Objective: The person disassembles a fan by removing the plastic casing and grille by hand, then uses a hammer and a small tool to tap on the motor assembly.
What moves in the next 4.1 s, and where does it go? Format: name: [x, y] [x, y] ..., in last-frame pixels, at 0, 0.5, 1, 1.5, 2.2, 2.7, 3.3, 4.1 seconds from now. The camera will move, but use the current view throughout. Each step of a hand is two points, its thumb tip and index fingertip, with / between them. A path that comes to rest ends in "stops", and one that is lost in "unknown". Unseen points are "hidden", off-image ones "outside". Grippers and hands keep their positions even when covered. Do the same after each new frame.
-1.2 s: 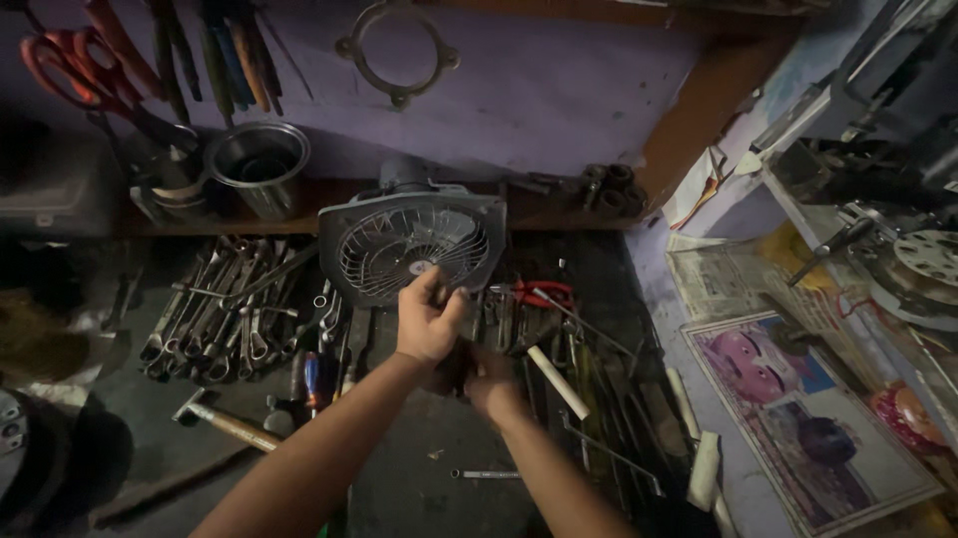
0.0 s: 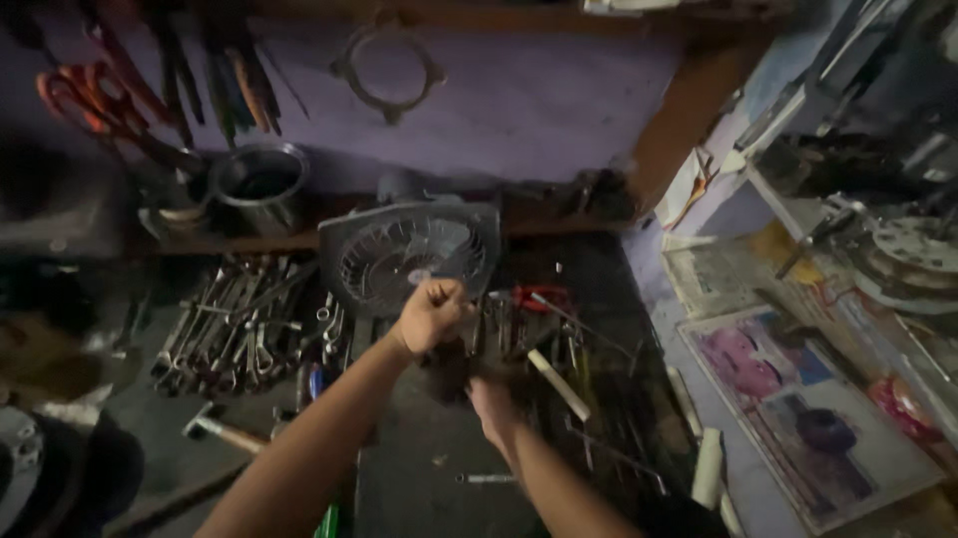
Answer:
dark cylindrical motor rotor with shaft: [446, 371] [456, 373] [446, 366] [423, 371] [386, 384] [402, 388] [405, 390] [377, 418]
left hand: [472, 308]/[446, 313] [482, 295]/[467, 313] [450, 273]/[441, 295] [407, 283]/[408, 301] [270, 341]/[288, 342] [306, 367]/[309, 374] [345, 371]/[324, 400] [371, 455]/[374, 390]
right hand: [467, 379]/[465, 369] [482, 374]/[477, 364] [469, 367]/[466, 366] [444, 364]/[445, 350] [418, 376]/[418, 367] [441, 376]/[440, 371] [433, 365]/[431, 356] [393, 422]/[383, 415]

